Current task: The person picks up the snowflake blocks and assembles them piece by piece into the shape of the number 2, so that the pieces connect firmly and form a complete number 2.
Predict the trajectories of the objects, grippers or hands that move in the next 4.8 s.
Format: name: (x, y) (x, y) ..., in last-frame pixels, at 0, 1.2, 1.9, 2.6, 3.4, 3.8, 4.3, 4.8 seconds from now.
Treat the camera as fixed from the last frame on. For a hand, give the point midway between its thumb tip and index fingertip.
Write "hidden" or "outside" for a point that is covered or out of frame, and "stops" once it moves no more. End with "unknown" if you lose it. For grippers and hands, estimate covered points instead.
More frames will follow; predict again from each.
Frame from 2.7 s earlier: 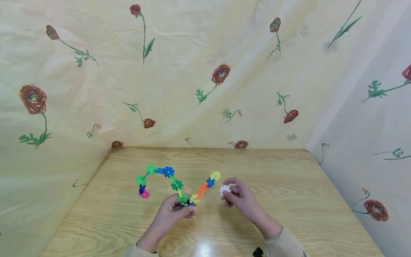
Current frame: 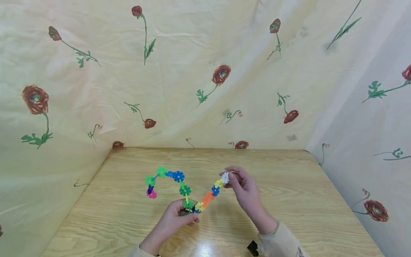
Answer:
multicolored snowflake block chain: (185, 190) (186, 190) (187, 190) (186, 189) (192, 184) (200, 189) (208, 195) (212, 199)
white snowflake block: (225, 177) (225, 178) (225, 178) (225, 180) (235, 198) (238, 208) hidden hidden
left hand: (205, 211) (205, 210) (206, 210) (204, 210) (202, 210) (205, 215) (209, 218) (213, 214)
right hand: (233, 173) (230, 177) (230, 176) (230, 178) (240, 197) (243, 208) (246, 215) (247, 219)

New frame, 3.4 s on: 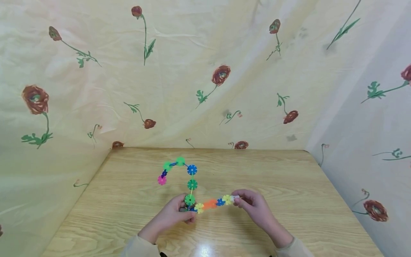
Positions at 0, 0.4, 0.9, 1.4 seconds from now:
multicolored snowflake block chain: (192, 184) (200, 189) (208, 196) (212, 199)
white snowflake block: (235, 198) (238, 209) hidden hidden
left hand: (202, 210) (204, 215) (209, 218) (213, 214)
right hand: (240, 197) (243, 208) (245, 215) (247, 219)

